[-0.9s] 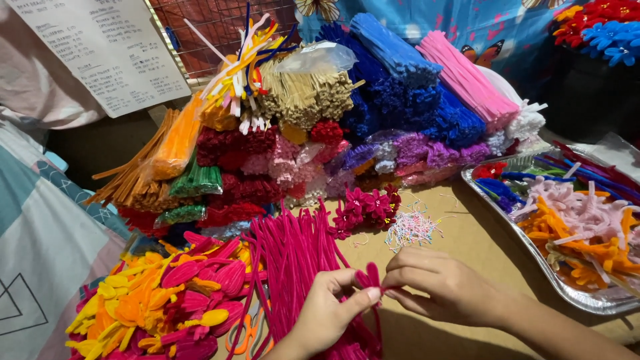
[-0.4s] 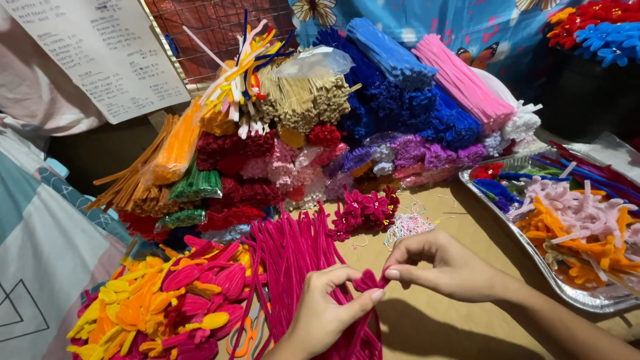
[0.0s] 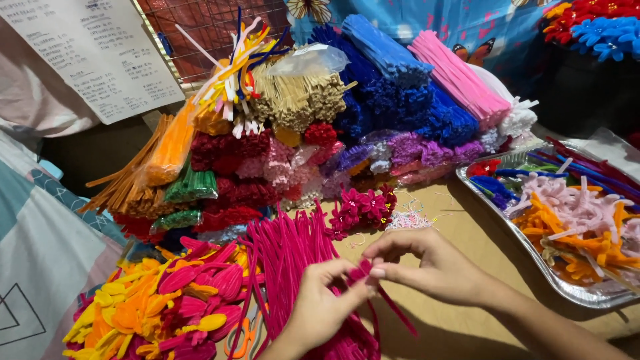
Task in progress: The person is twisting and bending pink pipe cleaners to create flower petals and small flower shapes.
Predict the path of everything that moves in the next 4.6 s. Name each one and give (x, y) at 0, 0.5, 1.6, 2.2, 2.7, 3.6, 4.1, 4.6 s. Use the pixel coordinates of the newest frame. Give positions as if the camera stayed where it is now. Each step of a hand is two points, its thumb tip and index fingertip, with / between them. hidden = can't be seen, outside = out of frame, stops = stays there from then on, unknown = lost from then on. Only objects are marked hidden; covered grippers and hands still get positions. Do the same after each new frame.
magenta pipe cleaner with looped petals: (365, 272) (363, 266) (373, 291) (370, 262) (402, 238) (402, 238) (402, 238) hidden
long magenta pipe cleaner: hidden hidden hidden hidden hidden (337, 201) (403, 261) (456, 238)
left hand: (377, 282)/(373, 289) (361, 266)/(362, 268) (363, 286)/(370, 278) (372, 256)/(372, 248) (304, 216)/(303, 203) (294, 217)/(290, 194) (355, 231)/(356, 217) (357, 269)/(362, 272)
right hand: (371, 271)/(363, 262) (380, 277)/(376, 277) (384, 291)/(391, 299) (380, 264)/(377, 267) (334, 245)/(338, 250) (332, 190)/(323, 198) (396, 262)/(402, 278) (384, 273)/(385, 275)

